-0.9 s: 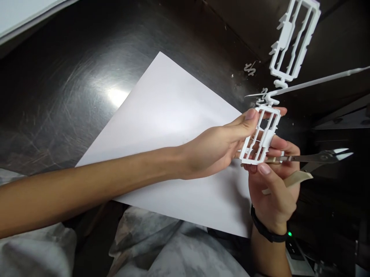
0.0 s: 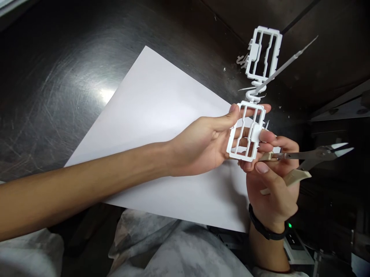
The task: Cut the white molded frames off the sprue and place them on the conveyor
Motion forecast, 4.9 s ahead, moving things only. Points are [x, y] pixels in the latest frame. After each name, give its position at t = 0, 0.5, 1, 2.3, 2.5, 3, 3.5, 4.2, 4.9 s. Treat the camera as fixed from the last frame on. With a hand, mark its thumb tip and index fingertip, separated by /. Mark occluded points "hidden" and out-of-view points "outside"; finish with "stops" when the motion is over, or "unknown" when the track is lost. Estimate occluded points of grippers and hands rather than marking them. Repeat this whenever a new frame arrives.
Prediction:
white molded plastic frame: [246, 131] [244, 132] [243, 132] [242, 169] [242, 169] [237, 141] [233, 112] [225, 118] [231, 125]
white molded plastic frame: [264, 54] [270, 46] [276, 37] [290, 126] [287, 127] [288, 95] [279, 45] [264, 46] [270, 47]
white S-shaped sprue: [255, 91] [256, 90] [257, 89] [261, 149] [259, 149] [257, 119] [253, 77] [240, 82] [247, 85]
cream-handled side cutters: [310, 160] [301, 159] [291, 156] [342, 163] [348, 163] [327, 156] [229, 179] [271, 149] [284, 145]
left hand: [237, 108]/[275, 106] [237, 106]/[269, 109] [239, 105]/[269, 108] [241, 139]/[263, 171] [241, 137]/[260, 169] [245, 121]/[251, 149] [258, 112]/[237, 111] [227, 84]/[249, 105] [232, 89]/[260, 109]
right hand: [256, 163]/[273, 147] [248, 161]/[269, 148] [250, 156]/[264, 147] [310, 153]/[299, 157] [315, 154]/[301, 158] [296, 146]/[295, 149] [246, 159]/[230, 159] [257, 146]/[262, 135] [259, 142]/[256, 140]

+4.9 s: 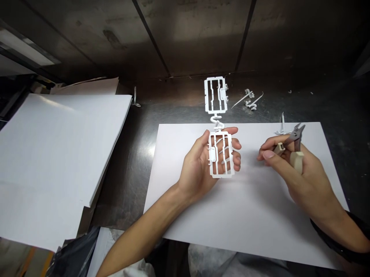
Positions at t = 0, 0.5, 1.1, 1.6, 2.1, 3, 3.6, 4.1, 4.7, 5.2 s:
white molded plastic frame: [221, 155] [221, 155] [228, 159] [231, 166] [234, 171] [225, 160] [225, 156] [227, 159] [227, 159] [230, 164]
white molded plastic frame: [216, 95] [216, 97] [223, 93] [238, 92] [250, 100] [250, 96] [285, 114] [295, 121] [294, 127] [317, 135]
white S-shaped sprue: [217, 122] [218, 123] [224, 126] [232, 133] [237, 143] [234, 132] [248, 141] [252, 147] [253, 149] [261, 153]
cream-handled side cutters: [294, 145] [283, 153] [282, 154] [282, 156] [284, 152] [272, 160] [264, 164] [266, 170] [265, 171] [269, 169]
left hand: [209, 130]/[238, 131] [210, 130]/[238, 130] [219, 132]/[248, 136] [223, 139]/[255, 147] [225, 146]/[254, 159] [243, 151]/[237, 154] [246, 157]/[243, 165] [247, 160]/[245, 173] [245, 164]/[242, 174] [245, 167]/[244, 171]
right hand: [263, 151]/[263, 149] [256, 157]/[254, 155] [256, 158]/[255, 156] [259, 157]/[260, 157] [261, 150]/[262, 152] [260, 164]/[261, 166] [256, 170]/[264, 176] [252, 175]/[258, 185] [251, 177]/[269, 189] [259, 169]/[270, 176]

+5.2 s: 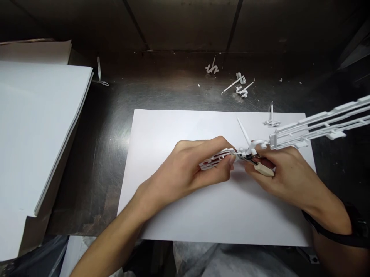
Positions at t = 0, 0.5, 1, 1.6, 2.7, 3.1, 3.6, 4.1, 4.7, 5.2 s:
white molded plastic frame: [217, 158] [220, 159] [217, 158] [216, 155] [213, 150] [197, 128] [197, 143] [201, 144] [208, 149] [208, 149]
white molded plastic frame: [324, 123] [328, 130] [321, 115] [302, 123] [225, 106] [225, 106] [239, 147] [250, 156] [245, 151] [243, 152]
white S-shaped sprue: [253, 145] [255, 147] [252, 146] [247, 145] [212, 123] [212, 123] [218, 140] [244, 118] stops
cream-handled side cutters: [257, 162] [257, 162] [256, 169] [255, 166] [255, 159] [262, 144] [269, 155] [291, 132] [284, 125] [283, 127]
left hand: [234, 162]/[233, 166] [233, 165]/[234, 164] [235, 165]/[228, 177] [232, 161]/[229, 170] [229, 154]/[231, 159] [209, 128]/[209, 115] [225, 131]/[222, 119] [217, 126]/[228, 121] [220, 132]/[229, 125] [220, 133]/[233, 124]
right hand: [247, 162]/[258, 170] [249, 162]/[256, 167] [237, 174]/[240, 187] [241, 169]/[248, 178] [236, 162]/[259, 176] [245, 144]/[245, 148] [242, 155]/[238, 137] [256, 141]/[260, 151] [257, 137]/[258, 151] [254, 138]/[259, 151]

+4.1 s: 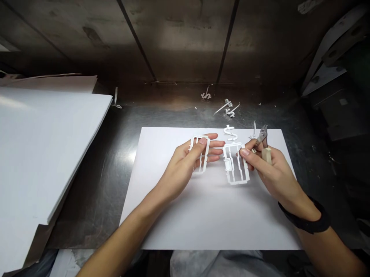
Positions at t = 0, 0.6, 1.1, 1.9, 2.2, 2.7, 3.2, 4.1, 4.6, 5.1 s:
white molded plastic frame: [199, 155] [204, 159] [205, 159] [192, 145] [186, 142] [191, 146] [196, 149] [200, 153] [199, 151] [203, 157]
white molded plastic frame: [236, 163] [233, 160] [231, 160] [209, 157] [206, 152] [207, 148] [210, 153] [212, 156] [212, 160] [211, 160]
white S-shaped sprue: [231, 134] [230, 132] [229, 133] [226, 136] [224, 132] [228, 138] [231, 142] [237, 149] [236, 150] [238, 154]
cream-handled side cutters: [264, 144] [259, 139] [259, 141] [254, 156] [250, 164] [242, 162] [244, 162] [248, 165] [246, 169] [246, 167]
left hand: [210, 141]/[219, 136] [213, 145]/[220, 140] [213, 145]/[223, 139] [218, 154]/[212, 140] [217, 147]/[208, 141] [219, 152]/[211, 148] [222, 154]/[214, 150] [223, 158]/[223, 156] [224, 168]/[219, 159] [225, 166]/[222, 159]
right hand: [240, 151]/[245, 159] [241, 148]/[243, 159] [239, 149]/[244, 160] [235, 159]/[242, 166] [234, 168]/[239, 168] [236, 166]/[246, 171] [237, 166]/[246, 171] [241, 169]/[250, 172] [232, 176]/[250, 186] [235, 168]/[247, 173]

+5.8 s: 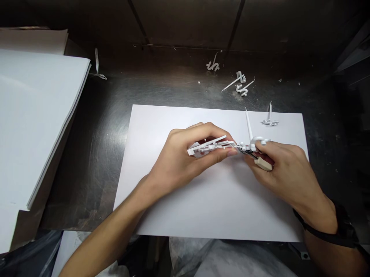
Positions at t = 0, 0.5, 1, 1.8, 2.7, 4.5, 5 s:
white molded plastic frame: [206, 144] [203, 138] [212, 144] [214, 146] [214, 150] [215, 150] [197, 150]
white molded plastic frame: [219, 148] [222, 143] [229, 157] [242, 154] [246, 153] [362, 144] outside
white S-shaped sprue: [253, 142] [264, 113] stops
cream-handled side cutters: [258, 158] [268, 147] [270, 147] [293, 130] [296, 127] [350, 106] outside
left hand: [235, 158]/[233, 148] [240, 155]/[230, 141] [243, 158]/[241, 142] [209, 113]/[239, 134] [202, 119]/[238, 135] [220, 131]/[225, 135] unknown
right hand: [250, 155]/[262, 164] [243, 149]/[255, 163] [241, 149]/[247, 155] [261, 134]/[262, 146] [265, 131]/[265, 144] [309, 120]/[306, 133] outside/[366, 121]

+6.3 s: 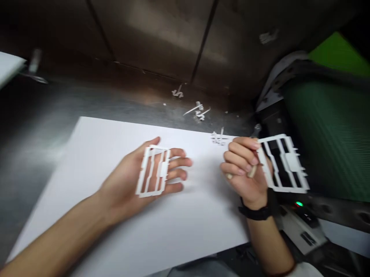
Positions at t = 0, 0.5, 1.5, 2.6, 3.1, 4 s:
white molded plastic frame: [153, 171] [161, 171] [171, 175] [175, 176] [163, 160] [168, 162]
white molded plastic frame: [282, 164] [280, 162] [199, 169] [199, 171] [204, 161] [202, 161]
cream-handled side cutters: [254, 146] [255, 147] [248, 155] [246, 153] [240, 150] [226, 154]
left hand: [168, 143]/[183, 154] [187, 156]/[185, 157] [201, 182]/[188, 181] [203, 176]/[189, 181] [188, 152]/[177, 160] [182, 146]/[186, 138]
right hand: [250, 136]/[256, 152] [250, 139]/[254, 151] [225, 152]/[218, 157] [223, 150]/[220, 160] [218, 152]/[218, 157] [207, 156]/[212, 161]

